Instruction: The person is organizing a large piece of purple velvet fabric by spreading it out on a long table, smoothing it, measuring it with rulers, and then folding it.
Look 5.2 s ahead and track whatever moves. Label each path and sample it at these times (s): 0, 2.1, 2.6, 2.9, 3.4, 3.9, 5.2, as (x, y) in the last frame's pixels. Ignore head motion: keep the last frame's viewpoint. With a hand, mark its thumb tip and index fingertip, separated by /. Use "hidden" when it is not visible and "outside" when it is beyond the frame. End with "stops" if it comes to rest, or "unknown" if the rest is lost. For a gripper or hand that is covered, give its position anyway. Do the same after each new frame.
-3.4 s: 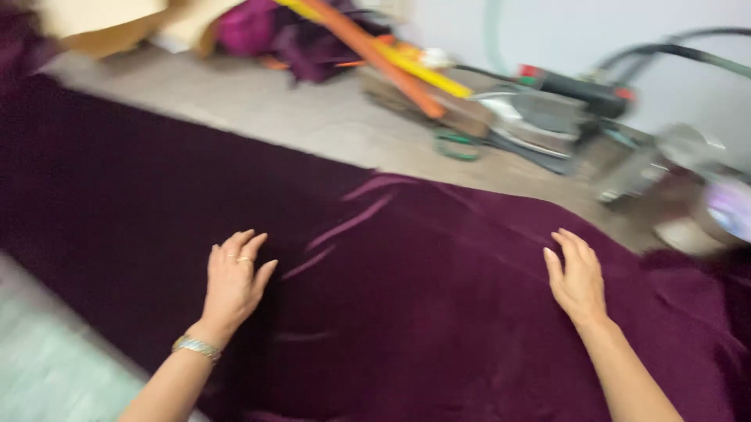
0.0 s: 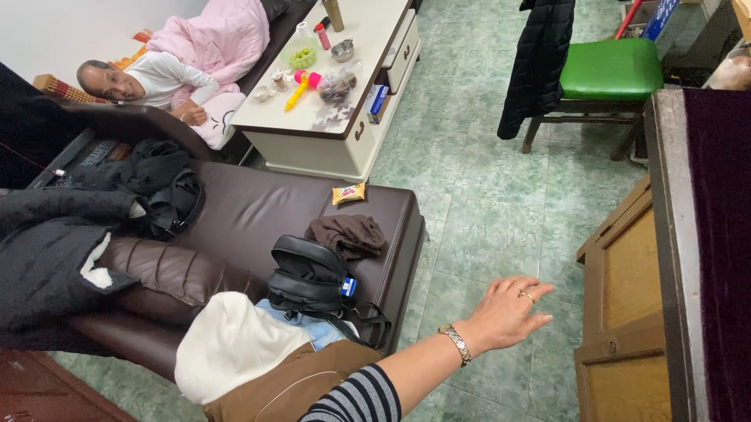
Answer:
left hand: (547, 318)/(551, 289) outside outside outside outside outside outside

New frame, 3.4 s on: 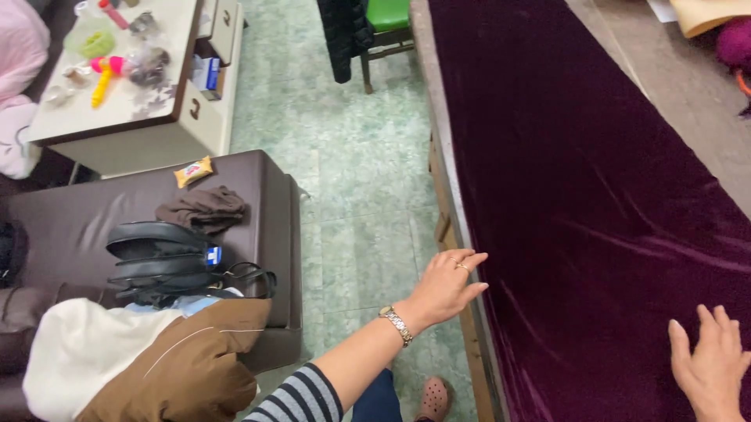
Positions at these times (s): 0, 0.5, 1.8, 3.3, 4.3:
left hand: (484, 285)/(485, 255) (490, 294)/(491, 264) (492, 308)/(495, 281) (489, 311)/(493, 283) (574, 379)/(590, 364)
right hand: (674, 327)/(702, 308) (684, 337)/(714, 320) (680, 337)/(707, 321) (696, 346)/(719, 330) outside

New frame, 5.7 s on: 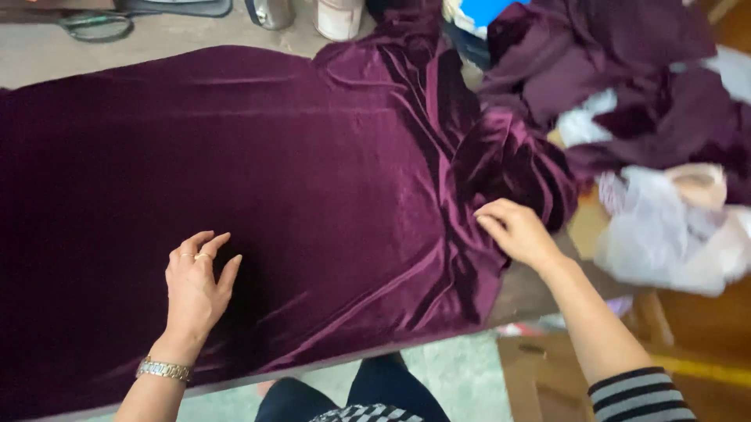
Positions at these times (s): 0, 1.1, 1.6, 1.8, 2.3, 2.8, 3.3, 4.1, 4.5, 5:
large purple velvet fabric: (282, 211) (302, 214) (255, 193) (252, 197) (277, 195) (307, 201) (364, 197) (364, 211) stops
left hand: (237, 260)/(226, 238) (474, 299)/(465, 285) (444, 259)/(442, 254) (444, 246)/(446, 244) (450, 232)/(460, 229) (477, 232)/(478, 228) (497, 242)/(480, 237) (462, 297)/(463, 304) (465, 290)/(468, 278) (490, 283)/(479, 282)
right hand: (480, 219)/(475, 217) (478, 103)/(468, 104) (402, 25)/(393, 31) (383, 40)/(367, 30) (398, 60)/(387, 31) (395, 37)/(380, 13) (390, 53)/(395, 38) (399, 59)/(405, 39) (418, 62)/(423, 36) (418, 62)/(415, 62)

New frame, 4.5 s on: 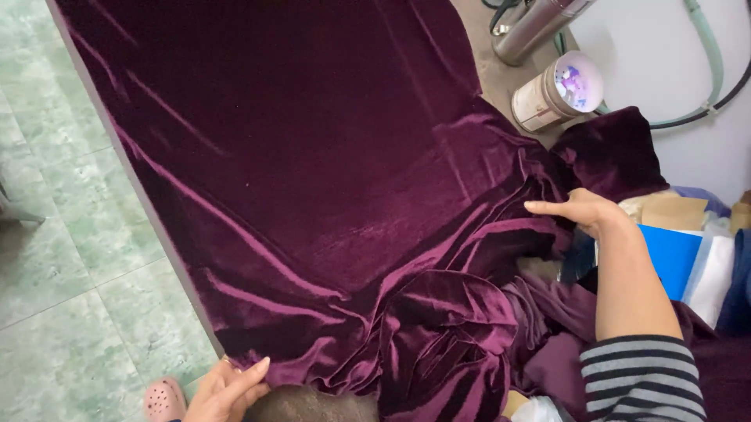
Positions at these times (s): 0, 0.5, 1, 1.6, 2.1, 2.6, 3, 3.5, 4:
large purple velvet fabric: (329, 199) (330, 200) (332, 196) (334, 197) (321, 195) (308, 166) (313, 171) (303, 163) (295, 140)
left hand: (271, 359)/(291, 359) (299, 396)/(296, 380) (305, 358)/(309, 337) (294, 360)/(298, 340) (268, 379)/(237, 344) (442, 351)/(458, 334) (437, 366)/(466, 327) (452, 355)/(471, 313) (386, 330)/(406, 315)
right hand: (524, 206)/(558, 207) (526, 209)/(526, 210) (527, 220)/(529, 223) (542, 219)/(538, 212) (527, 208)/(541, 201) (532, 271)/(505, 230) (541, 247)/(518, 234) (548, 247)/(526, 239) (550, 147)/(544, 153)

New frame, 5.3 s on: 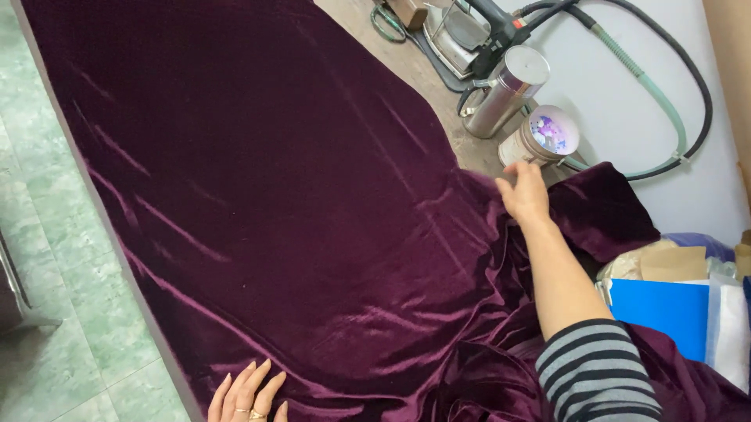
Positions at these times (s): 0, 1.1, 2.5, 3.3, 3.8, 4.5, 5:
large purple velvet fabric: (293, 223) (294, 227) (296, 227) (302, 230) (292, 232) (306, 229) (321, 239)
right hand: (499, 181)/(507, 173) (503, 243)/(516, 231) (491, 222)/(510, 237) (478, 195)/(480, 190) (498, 226)/(505, 206) (512, 198)/(511, 193) (520, 243)/(540, 213)

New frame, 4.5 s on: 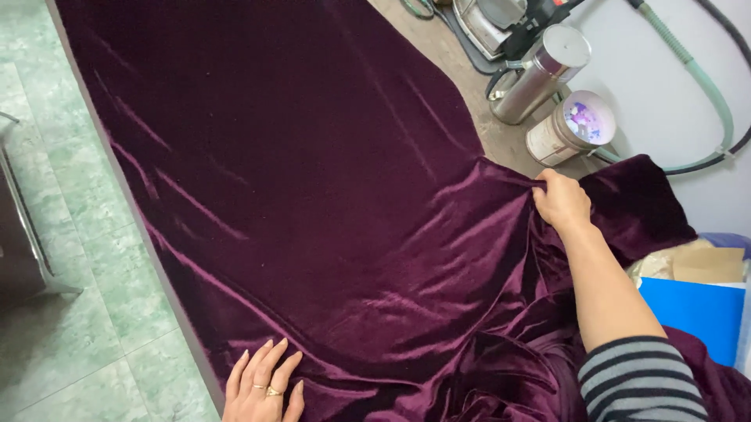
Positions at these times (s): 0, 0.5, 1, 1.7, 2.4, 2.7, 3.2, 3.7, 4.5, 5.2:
large purple velvet fabric: (323, 211) (338, 221) (377, 245) (393, 252) (379, 244) (383, 243) (379, 237) (355, 189) (371, 124) (371, 124)
left hand: (297, 378)/(298, 353) (300, 381)/(298, 351) (307, 384)/(306, 355) (254, 408)/(252, 411) outside outside outside (259, 421)/outside (165, 291)/(161, 301) (60, 167)/(61, 171)
right hand: (538, 188)/(537, 182) (544, 235)/(567, 205) (553, 233)/(575, 213) (555, 239)/(560, 226) (549, 243)/(585, 216) (551, 243)/(567, 231) (555, 237)/(580, 224) (547, 221)/(568, 204) (450, 230)/(456, 223) (326, 169)/(331, 172)

